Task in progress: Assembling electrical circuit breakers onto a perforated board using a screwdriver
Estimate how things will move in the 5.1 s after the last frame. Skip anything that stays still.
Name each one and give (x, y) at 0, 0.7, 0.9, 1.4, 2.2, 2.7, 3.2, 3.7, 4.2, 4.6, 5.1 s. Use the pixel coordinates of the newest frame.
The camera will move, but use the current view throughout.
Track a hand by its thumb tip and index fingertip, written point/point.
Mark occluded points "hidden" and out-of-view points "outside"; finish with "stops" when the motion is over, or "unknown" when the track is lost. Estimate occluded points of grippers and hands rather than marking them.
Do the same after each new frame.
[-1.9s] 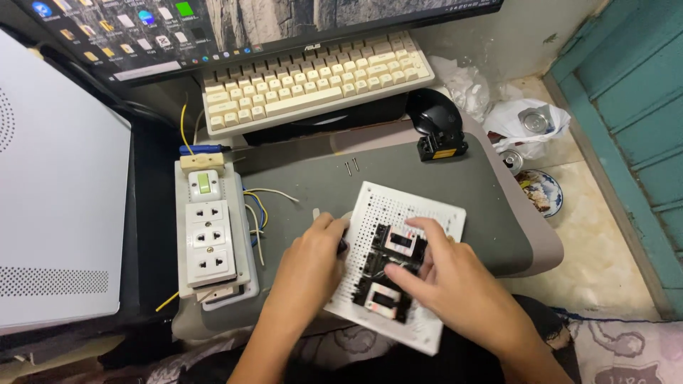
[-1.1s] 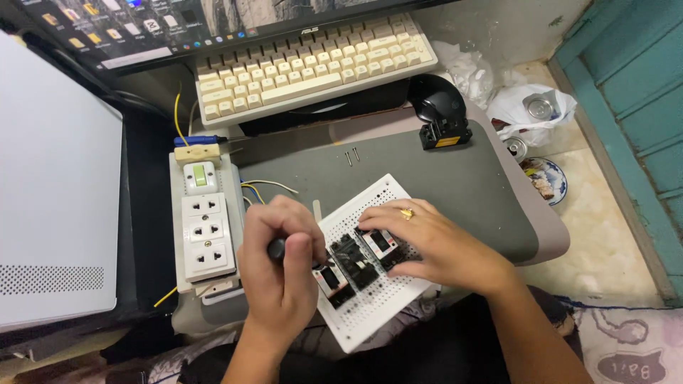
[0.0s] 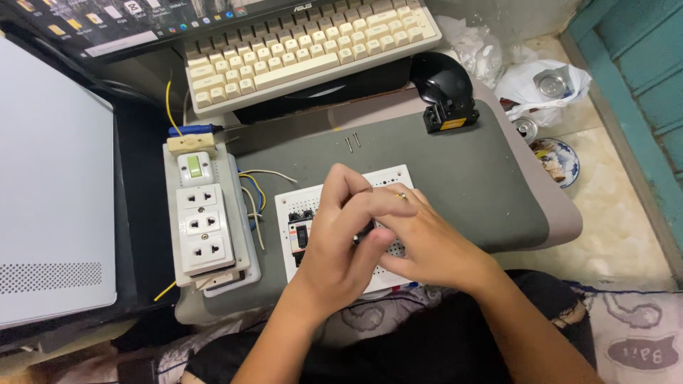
left hand: (386, 231)/(410, 205) (359, 208)/(380, 233) (377, 218)/(398, 243) (374, 213)/(394, 233) (378, 212)/(363, 246) (386, 212)/(375, 253) (385, 217)/(393, 250) (380, 223)/(397, 245) (390, 222)/(409, 244) (368, 208)/(378, 243) (385, 222)/(371, 262)
right hand: (368, 250)/(359, 219) (369, 257)/(384, 241) (375, 243)/(351, 214) (374, 246)/(369, 224) (368, 247)/(366, 227) (372, 249)/(359, 222) (369, 244)/(351, 204) (367, 244)/(350, 208) (368, 239)/(351, 215) (368, 250)/(385, 245) (370, 242)/(348, 218)

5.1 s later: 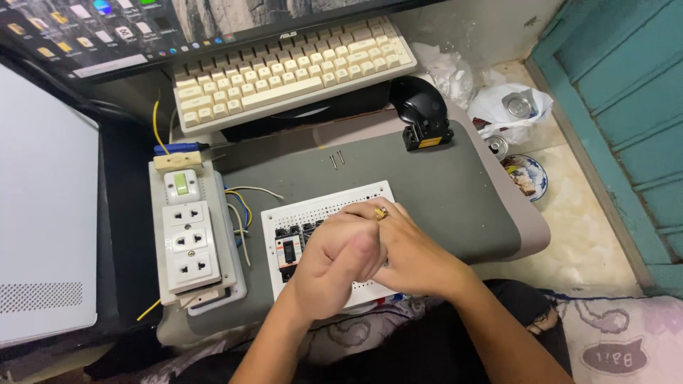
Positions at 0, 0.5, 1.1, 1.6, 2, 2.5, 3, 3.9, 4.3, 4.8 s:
left hand: (366, 235)/(354, 274) (368, 225)/(367, 260) (376, 235)/(372, 271) (355, 237)/(375, 259) (354, 220)/(369, 247) (368, 243)/(358, 277) (368, 226)/(363, 271) (349, 226)/(370, 246) (365, 236)/(353, 277) (369, 231)/(370, 265)
right hand: (353, 256)/(332, 233) (357, 255)/(334, 219) (352, 254)/(332, 223) (352, 257)/(333, 222) (362, 261)/(368, 253) (352, 259)/(333, 230) (358, 254)/(331, 219) (357, 258)/(349, 247) (355, 257)/(333, 232) (355, 255)/(333, 221)

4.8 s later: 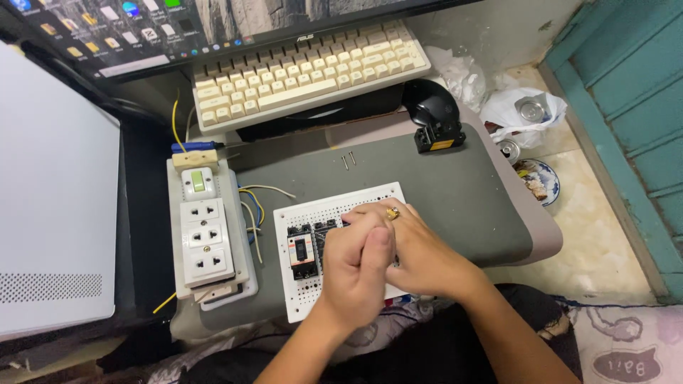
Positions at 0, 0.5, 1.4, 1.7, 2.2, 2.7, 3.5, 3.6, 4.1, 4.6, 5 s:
black-handled screwdriver: hidden hidden (369, 269) hidden hidden hidden (347, 233) (349, 236) (354, 251) (306, 252) (297, 226)
left hand: (383, 230)/(383, 264) (379, 232)/(395, 250) (401, 257)/(382, 284) (368, 224)/(384, 250) (375, 221)/(379, 243) (390, 242)/(372, 277) (366, 224)/(367, 250) (370, 222)/(376, 248) (382, 237)/(368, 267) (338, 240)/(328, 234) (323, 273)/(320, 223)
right hand: (366, 255)/(345, 221) (364, 252)/(345, 225) (368, 255)/(344, 224) (372, 262)/(381, 252) (365, 265)/(381, 258) (366, 253)/(339, 225) (359, 266)/(364, 248) (363, 265)/(378, 251) (364, 257)/(346, 221) (366, 271)/(352, 207) (429, 164)/(451, 122)

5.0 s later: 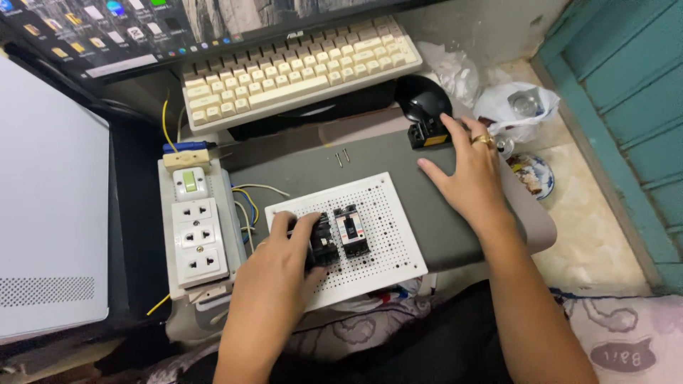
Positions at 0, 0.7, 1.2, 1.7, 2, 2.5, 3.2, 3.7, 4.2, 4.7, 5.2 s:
black-handled screwdriver: (291, 226) (298, 214) hidden hidden hidden (281, 143) (221, 206) (174, 203) (183, 201) (342, 233) (379, 247)
black circuit breaker with yellow label: (430, 133) (422, 173) (399, 210) (401, 219) (401, 218) (394, 221) (392, 221) (392, 222) (396, 222) (400, 208) (401, 206)
white socket panel with green switch: (196, 227) (196, 227) (196, 227) (196, 227) (196, 227) (223, 219) (248, 211) (221, 203) (231, 200) (259, 188) (259, 188)
long metal screw: (338, 160) (338, 160) (338, 160) hidden hidden hidden hidden hidden hidden hidden (407, 222)
left hand: (319, 273)/(314, 222) (322, 259)/(321, 207) (340, 241)/(320, 200) (342, 160)/(320, 149) (329, 167)/(319, 165) (296, 149)/(302, 146) (241, 207)/(219, 224) (194, 191)/(185, 216) (202, 202)/(180, 197) (372, 219)/(381, 210) (397, 228)/(397, 230)
right hand: (423, 161)/(444, 118) (418, 191)/(426, 159) (399, 242)/(393, 208) (398, 246)/(387, 202) (399, 248)/(388, 202) (396, 247)/(387, 200) (396, 248)/(388, 199) (396, 247)/(387, 200) (395, 249)/(386, 200) (400, 244)/(390, 197) (401, 244)/(390, 197)

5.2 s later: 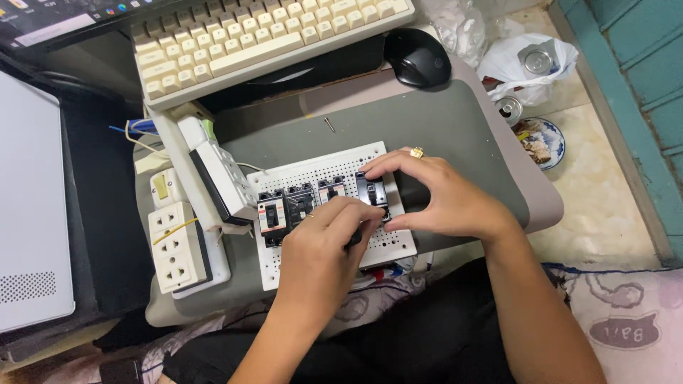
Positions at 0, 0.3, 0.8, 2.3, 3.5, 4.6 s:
black-handled screwdriver: (353, 238) (356, 234) (342, 239) (334, 213) hidden hidden
left hand: (375, 216)/(373, 219) (376, 216)/(368, 218) (372, 224)/(367, 227) (344, 196)/(353, 204) (380, 234)/(389, 221) (366, 226)/(392, 226)

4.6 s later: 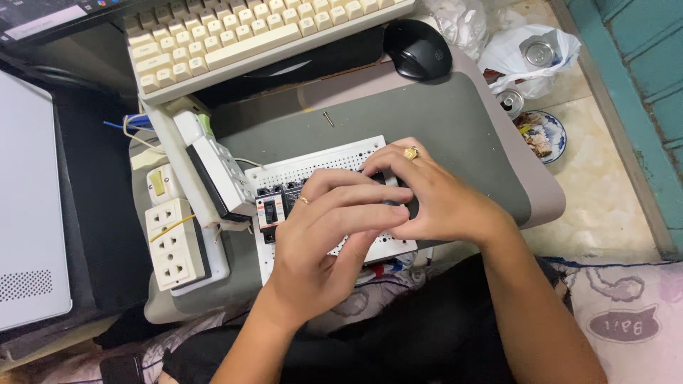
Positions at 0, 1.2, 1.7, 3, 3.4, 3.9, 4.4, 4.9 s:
black-handled screwdriver: hidden hidden (141, 200) (164, 159) (140, 148) (49, 236) (61, 262) (122, 237)
black circuit breaker with yellow label: (376, 179) (377, 198) stops
white socket panel with green switch: (211, 169) (211, 169) (186, 179) (241, 138) (248, 125) (157, 151) (115, 188) (142, 192)
long metal screw: (329, 118) (329, 118) (329, 118) (329, 118) (329, 118) (329, 118) (369, 125) (419, 133)
left hand: (374, 219)/(400, 218) (168, 185)/(171, 158) (157, 200)/(153, 164) (188, 156)/(191, 131) (171, 143)/(180, 124) (82, 206)/(77, 184) (83, 239)/(75, 217) (131, 237)/(125, 217)
right hand: (381, 222)/(367, 180) (390, 202)/(368, 143) (385, 177)/(362, 150) (381, 177)/(362, 153) (391, 155)/(369, 143) (331, 127)/(341, 114) (345, 111)/(348, 117) (422, 133)/(420, 140)

